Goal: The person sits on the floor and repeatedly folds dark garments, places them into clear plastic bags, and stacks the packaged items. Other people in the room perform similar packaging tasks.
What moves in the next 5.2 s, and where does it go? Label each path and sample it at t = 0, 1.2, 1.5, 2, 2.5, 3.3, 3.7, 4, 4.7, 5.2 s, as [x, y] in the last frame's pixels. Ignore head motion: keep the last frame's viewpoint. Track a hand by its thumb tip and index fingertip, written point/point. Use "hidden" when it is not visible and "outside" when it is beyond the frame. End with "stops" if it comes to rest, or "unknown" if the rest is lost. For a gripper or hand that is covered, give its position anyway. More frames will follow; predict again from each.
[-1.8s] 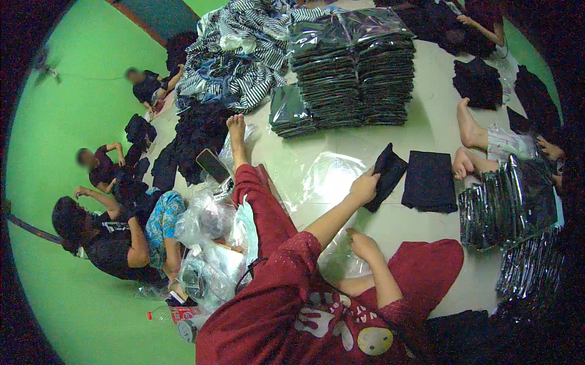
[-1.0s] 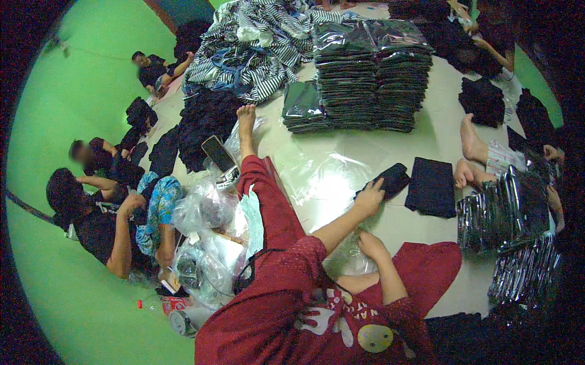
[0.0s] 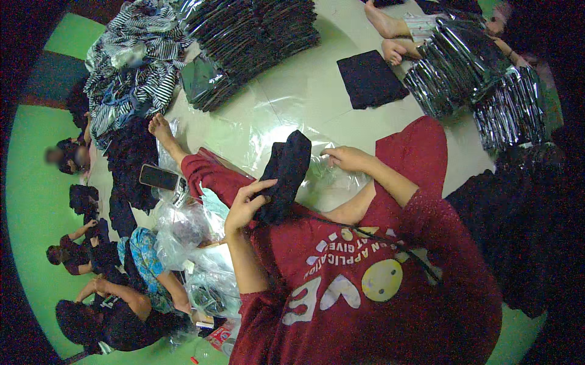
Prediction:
folded black garment: [283, 177] [316, 198] [290, 186] [300, 196] [327, 195] [307, 196] [298, 191] [324, 181] [314, 173] [314, 163]
clear plastic bag: [324, 176] [313, 148] [304, 128] [322, 150] [322, 146] [323, 141] [326, 139] [309, 137] [303, 127] [294, 117]
left hand: [266, 201]/[276, 183] [294, 222]/[304, 202] [275, 215]/[280, 193] [282, 221]/[294, 201] [306, 215]/[322, 201] [284, 211]/[297, 195] [283, 209]/[290, 191] [316, 207]/[321, 190] [303, 190]/[311, 177] [304, 177]/[307, 165]
right hand: [330, 164]/[322, 156] [334, 131]/[318, 123] [336, 132]/[324, 123] [335, 171]/[324, 164] [336, 158]/[322, 153] [326, 157]/[314, 154] [325, 147]/[311, 144] [329, 148]/[314, 143] [326, 148]/[310, 141] [342, 125]/[334, 108]

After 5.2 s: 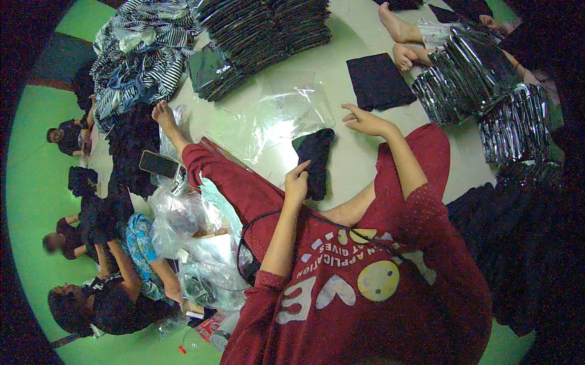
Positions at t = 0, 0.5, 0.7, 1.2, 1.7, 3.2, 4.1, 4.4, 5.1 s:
folded black garment: [315, 162] [319, 158] [320, 158] [321, 159] [316, 152] [300, 118] [303, 127] [300, 131] [302, 145]
clear plastic bag: [300, 115] [300, 115] [300, 112] [301, 112] [306, 120] [292, 117] [301, 125] [299, 128] [302, 144]
left hand: [304, 175]/[308, 163] [308, 173]/[311, 161] [309, 174]/[313, 162] [310, 173]/[313, 162] [305, 160]/[308, 149] [309, 143]/[301, 127] [308, 149]/[299, 135] [312, 151]/[304, 141] [331, 162]/[321, 144]
right hand: [346, 126]/[340, 109] [344, 140]/[343, 127] [340, 133]/[339, 124] [337, 129]/[337, 127] [339, 139]/[340, 137] [332, 151]/[332, 149] [331, 158]/[330, 154] [331, 160]/[330, 155] [337, 163]/[338, 162]

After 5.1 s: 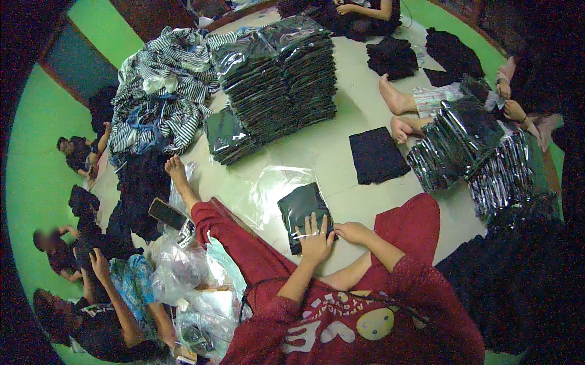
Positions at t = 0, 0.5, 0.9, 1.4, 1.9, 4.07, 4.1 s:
folded black garment: [305, 214] [302, 206] [307, 206] [308, 199] stops
clear plastic bag: [305, 214] [302, 206] [307, 206] [308, 199] stops
left hand: [331, 231]/[323, 214] [331, 222]/[325, 211] [293, 199]/[283, 195] [291, 218]/[286, 224] [296, 234]/[292, 238] [338, 214]/[324, 195] [337, 213]/[324, 194]

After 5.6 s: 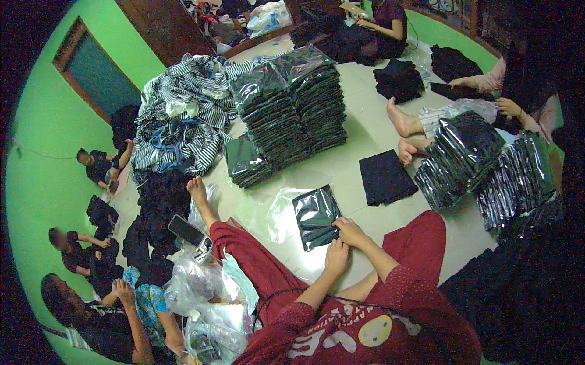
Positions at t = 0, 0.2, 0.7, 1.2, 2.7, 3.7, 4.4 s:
folded black garment: [317, 217] [317, 218] [318, 218] [318, 217] [323, 220] [324, 220] [320, 259]
clear plastic bag: [317, 217] [317, 218] [318, 218] [318, 217] [323, 220] [324, 220] [320, 259]
left hand: [345, 251]/[345, 243] [346, 252]/[345, 244] [346, 253]/[345, 244] [348, 250]/[346, 242] [205, 282]/[205, 280] [305, 258]/[308, 253] [284, 243]/[280, 240]
right hand: [341, 232]/[334, 225] [341, 232]/[334, 224] [341, 233]/[335, 224] [342, 233]/[336, 225] [346, 227]/[339, 222] [370, 227]/[364, 217] [377, 209]/[369, 190]

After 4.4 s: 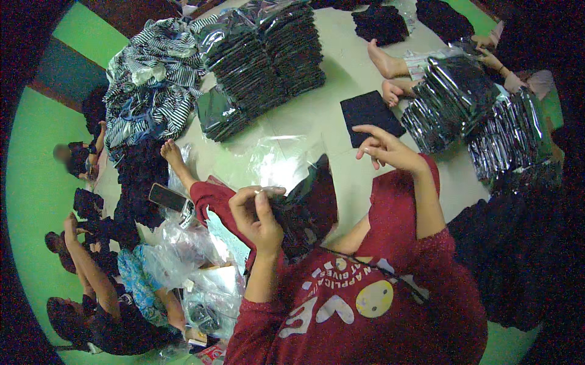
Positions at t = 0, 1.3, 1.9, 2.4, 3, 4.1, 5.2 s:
folded black garment: [304, 208] [302, 196] [311, 148] [306, 155] [305, 156] [322, 195] [326, 192]
clear plastic bag: [304, 208] [302, 196] [311, 148] [306, 155] [305, 156] [322, 195] [326, 192]
left hand: [262, 194]/[257, 191] [249, 203]/[248, 201] [288, 171]/[287, 171] [294, 188]/[290, 182] [336, 183]/[334, 165] [327, 179]/[311, 162] [289, 193]/[285, 183]
right hand: [364, 150]/[354, 130] [341, 148]/[338, 150] [343, 156]/[343, 156] [339, 172]/[341, 174] [341, 174]/[341, 174] [358, 159]/[352, 149] [348, 167]/[340, 159]

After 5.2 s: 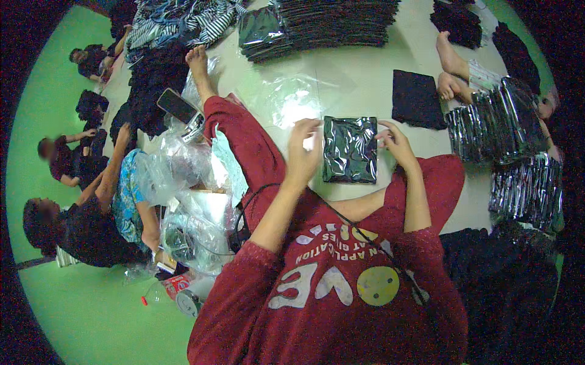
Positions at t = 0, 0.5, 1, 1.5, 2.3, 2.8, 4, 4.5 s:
left hand: [317, 135]/[316, 124] [247, 170]/[240, 169] [247, 170]/[243, 168] [244, 170]/[244, 169] [244, 169]/[244, 169] [222, 148]/[223, 149] [346, 139]/[336, 117] [358, 182]/[358, 162]
right hand: [382, 135]/[377, 123] [369, 149]/[365, 138] [372, 146]/[366, 136] [372, 146]/[366, 136] [371, 145]/[365, 136] [371, 147]/[365, 137] [373, 142]/[370, 129] [385, 138]/[385, 124]

